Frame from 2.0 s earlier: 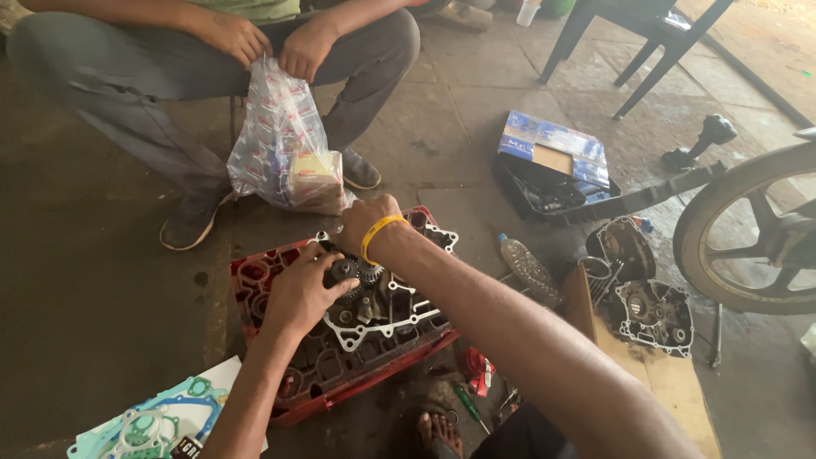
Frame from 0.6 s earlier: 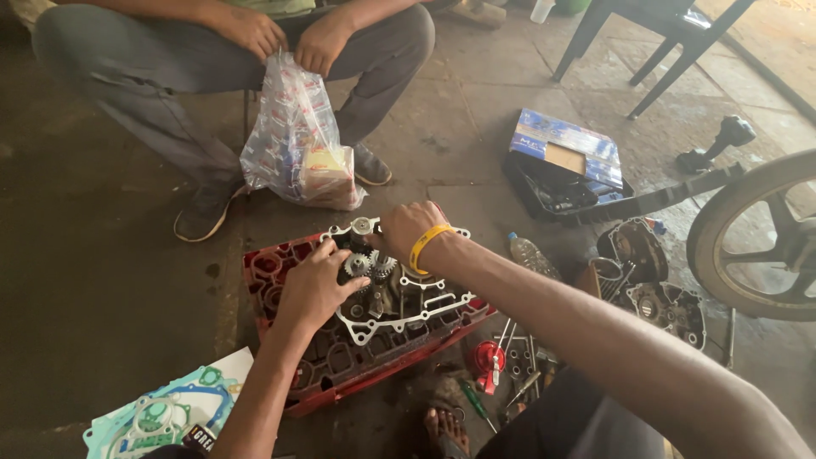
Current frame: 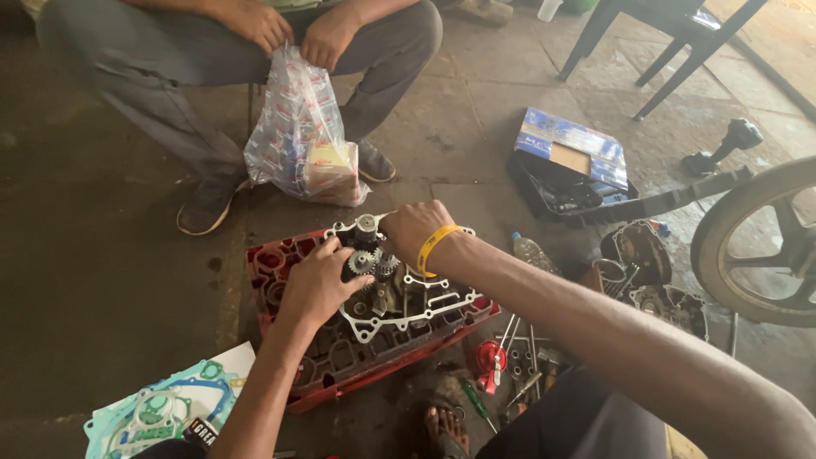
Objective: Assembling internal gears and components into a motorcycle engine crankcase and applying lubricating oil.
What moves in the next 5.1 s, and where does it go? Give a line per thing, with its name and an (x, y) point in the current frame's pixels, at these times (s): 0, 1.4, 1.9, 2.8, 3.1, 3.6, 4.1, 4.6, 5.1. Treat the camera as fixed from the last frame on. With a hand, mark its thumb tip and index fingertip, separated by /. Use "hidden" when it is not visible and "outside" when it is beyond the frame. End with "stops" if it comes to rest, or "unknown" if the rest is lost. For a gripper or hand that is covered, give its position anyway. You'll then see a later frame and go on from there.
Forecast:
right hand: (379, 245)/(401, 239) (385, 246)/(402, 240) (377, 242)/(403, 235) (355, 229)/(373, 220) (355, 227)/(374, 222) (365, 241)/(392, 228) (372, 248)/(406, 238) (383, 247)/(404, 239) (372, 243)/(401, 232)

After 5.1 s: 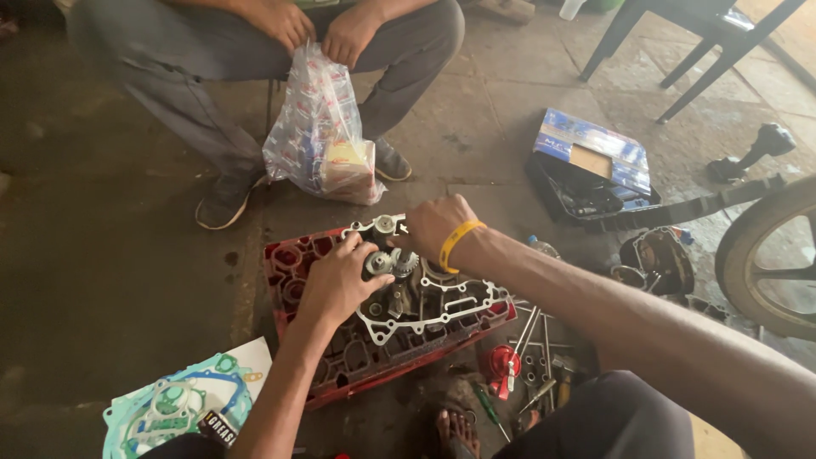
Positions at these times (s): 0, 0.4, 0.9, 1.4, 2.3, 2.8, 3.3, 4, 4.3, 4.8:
right hand: (389, 243)/(417, 234) (371, 233)/(388, 216) (362, 231)/(397, 218) (398, 243)/(425, 238) (386, 242)/(408, 223) (368, 221)/(386, 216) (404, 253)/(416, 241) (395, 239)/(424, 238) (396, 241)/(422, 237) (368, 232)/(385, 221)

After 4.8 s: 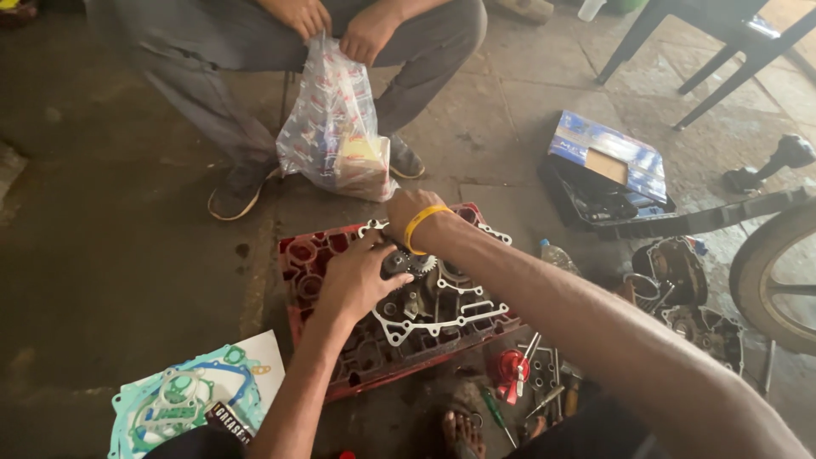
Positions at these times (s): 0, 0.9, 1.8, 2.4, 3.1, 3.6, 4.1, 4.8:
right hand: (383, 231)/(400, 221) (421, 251)/(432, 237) (417, 251)/(437, 236) (419, 244)/(439, 232) (392, 225)/(405, 211) (399, 227)/(396, 208) (402, 224)/(400, 213) (397, 231)/(408, 213)

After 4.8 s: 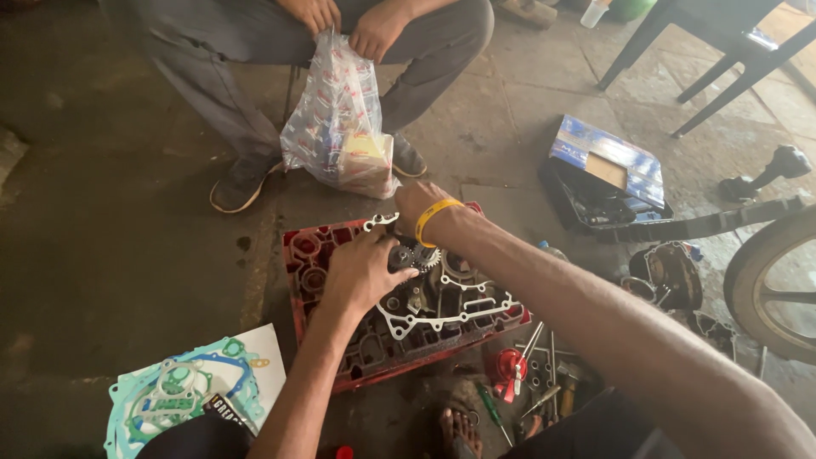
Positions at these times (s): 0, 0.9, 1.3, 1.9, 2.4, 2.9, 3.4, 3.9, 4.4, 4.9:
right hand: (398, 228)/(409, 211) (424, 238)/(442, 230) (429, 246)/(436, 239) (403, 219)/(418, 209) (402, 229)/(413, 223) (395, 232)/(412, 221) (398, 236)/(410, 221) (406, 236)/(427, 220) (424, 249)/(431, 237) (399, 223)/(411, 205)

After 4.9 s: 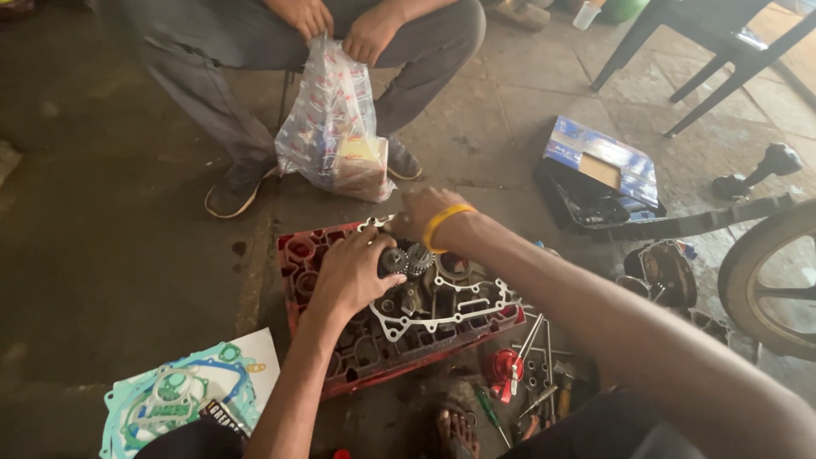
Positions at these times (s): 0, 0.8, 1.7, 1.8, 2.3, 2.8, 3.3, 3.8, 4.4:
right hand: (394, 224)/(406, 206) (411, 239)/(432, 224) (392, 226)/(412, 205) (388, 227)/(408, 209) (395, 224)/(404, 207) (400, 226)/(411, 217) (383, 231)/(405, 211) (396, 225)/(403, 213) (390, 228)/(410, 220)

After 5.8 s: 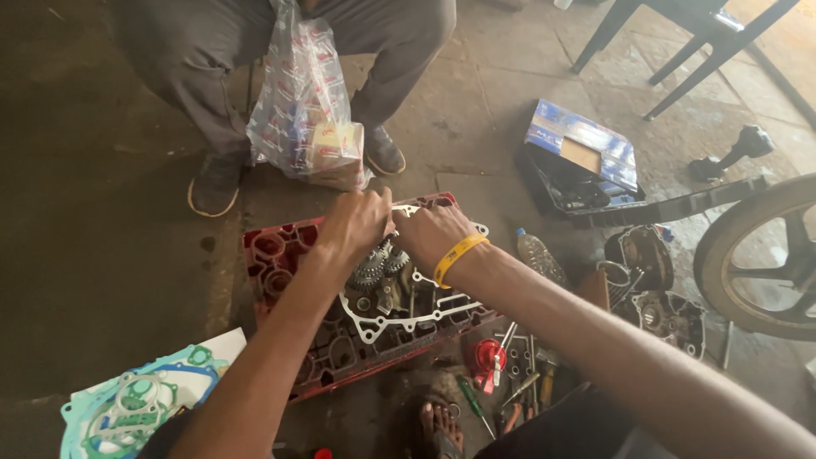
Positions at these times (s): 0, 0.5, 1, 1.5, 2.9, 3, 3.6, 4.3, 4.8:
left hand: (391, 218)/(378, 201) (391, 222)/(375, 207) (374, 213)/(374, 202) (393, 230)/(383, 201) (384, 279)/(366, 238) (379, 276)/(360, 245) (381, 274)/(359, 243) (383, 271)/(367, 235) (373, 274)/(380, 245)
right hand: (397, 242)/(408, 228) (397, 239)/(408, 228) (402, 240)/(407, 232) (406, 241)/(417, 231) (407, 238)/(400, 227) (397, 241)/(402, 224) (368, 222)/(382, 203) (366, 221)/(384, 210) (375, 218)/(380, 209)

